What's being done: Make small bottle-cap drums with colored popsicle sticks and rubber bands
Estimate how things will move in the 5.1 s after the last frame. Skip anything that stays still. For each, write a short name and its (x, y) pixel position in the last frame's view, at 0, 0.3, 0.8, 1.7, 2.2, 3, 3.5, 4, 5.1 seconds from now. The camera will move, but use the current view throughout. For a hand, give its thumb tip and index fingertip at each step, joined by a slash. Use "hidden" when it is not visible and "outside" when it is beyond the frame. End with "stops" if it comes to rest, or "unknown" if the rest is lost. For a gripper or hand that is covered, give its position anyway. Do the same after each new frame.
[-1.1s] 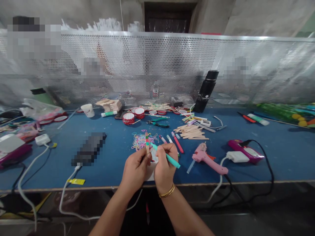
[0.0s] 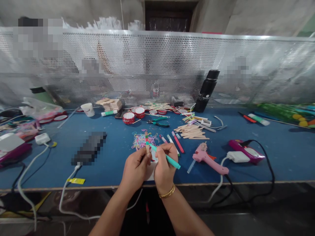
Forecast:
teal marker: (165, 157) (166, 157) (166, 157) (164, 157) (164, 157) (164, 156) (167, 153) (169, 153) (170, 148)
striped popsicle stick: (148, 146) (147, 145) (147, 145) (147, 145) (147, 146) (148, 146) (148, 146) (150, 147) (143, 140)
left hand: (150, 153)/(148, 164) (150, 153)/(148, 164) (150, 153)/(147, 164) (150, 153)/(148, 163) (150, 153)/(148, 164) (151, 153)/(148, 164) (151, 154)/(148, 164) (152, 155)/(150, 164) (148, 145)/(148, 155)
right hand: (160, 148)/(159, 153) (160, 147)/(159, 154) (161, 147)/(159, 153) (159, 148)/(158, 153) (158, 148)/(157, 153) (159, 147)/(158, 153) (163, 144)/(162, 147) (164, 146)/(164, 148) (164, 141)/(164, 145)

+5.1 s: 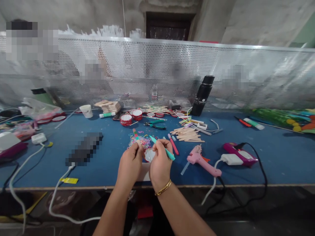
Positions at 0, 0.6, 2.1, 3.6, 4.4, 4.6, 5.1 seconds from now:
teal marker: (163, 148) (154, 127) (152, 139) stops
striped popsicle stick: (138, 140) (139, 133) (138, 138) stops
left hand: (142, 146)/(142, 155) (141, 140)/(138, 148) (143, 144)/(139, 153) stops
right hand: (158, 141)/(157, 146) (148, 122)/(150, 127) (146, 135)/(148, 140) stops

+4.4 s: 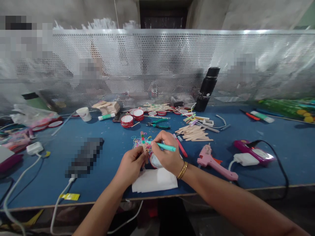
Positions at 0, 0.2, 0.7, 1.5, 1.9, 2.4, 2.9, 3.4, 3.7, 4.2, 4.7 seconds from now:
teal marker: (161, 146) (160, 147) (161, 146) (163, 145) (161, 141) (161, 140) (161, 140) (164, 137) (162, 136) (163, 145) (161, 146)
striped popsicle stick: (144, 144) (144, 144) (144, 144) (144, 144) (145, 143) (145, 142) (146, 142) (148, 139) (146, 139) (144, 143) (144, 144)
right hand: (154, 142)/(156, 147) (152, 143)/(156, 149) (153, 142)/(157, 148) (154, 140)/(157, 146) (148, 142)/(151, 137) (147, 143)/(152, 136) (148, 144)/(152, 136) (149, 140)/(154, 133) (152, 135)/(154, 131) (154, 142)/(158, 145) (153, 143)/(156, 147)

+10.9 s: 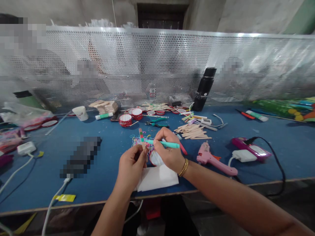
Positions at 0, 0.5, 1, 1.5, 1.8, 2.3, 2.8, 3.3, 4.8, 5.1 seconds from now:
teal marker: (164, 144) (162, 144) (161, 143) (164, 143) (166, 132) (198, 112) (195, 140) (197, 141) (195, 138) (195, 138)
striped popsicle stick: (143, 141) (143, 141) (143, 141) (142, 142) (141, 140) (146, 139) (149, 146) (152, 146) (147, 143) (141, 140)
red and white bottle-cap drum: (157, 159) (157, 159) (157, 159) (157, 159) (157, 159) (157, 159) (157, 159) (157, 159) (159, 158) (161, 146)
left hand: (148, 149)/(145, 159) (148, 150)/(145, 160) (149, 149)/(146, 159) (148, 149)/(145, 159) (146, 148)/(145, 158) (150, 148)/(149, 158) (153, 154)/(149, 166) (154, 156)/(151, 165) (150, 153)/(149, 163) (146, 149)/(146, 158)
right hand: (155, 141)/(159, 145) (154, 141)/(158, 146) (154, 141)/(157, 145) (156, 139)/(159, 144) (156, 131)/(155, 130) (178, 122)/(169, 116) (191, 144)/(188, 140) (192, 146)/(193, 147) (163, 149)/(166, 152) (168, 137)/(167, 140)

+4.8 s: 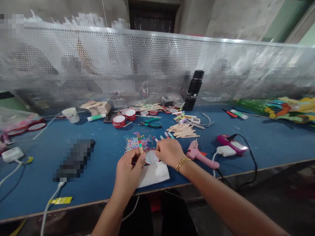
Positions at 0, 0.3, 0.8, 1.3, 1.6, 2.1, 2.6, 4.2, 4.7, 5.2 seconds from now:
striped popsicle stick: (140, 145) (135, 142) (136, 140) (137, 142) (137, 143) (139, 142) (139, 142) (130, 144) (133, 147) (136, 149)
red and white bottle-cap drum: (152, 157) (154, 147) (141, 137) (142, 138) (144, 137) stops
pink hot glue gun: (199, 155) (199, 155) (199, 155) (199, 155) (199, 155) (199, 155) (199, 155) (199, 155) (198, 152) (202, 142)
left hand: (143, 154)/(143, 163) (140, 150)/(139, 159) (141, 147)/(140, 156) (141, 149)/(141, 156) (142, 149)/(141, 156) (141, 148)/(143, 154) (143, 148)/(140, 146) (133, 143)/(131, 146) unknown
right hand: (156, 149)/(159, 152) (160, 138)/(159, 140) (146, 129)/(148, 131) (146, 133)/(147, 136) (139, 145)/(141, 148) (140, 144)/(142, 147) (139, 143)/(141, 147) (157, 144)/(156, 143) (202, 157)/(202, 154) (204, 148)/(203, 142)

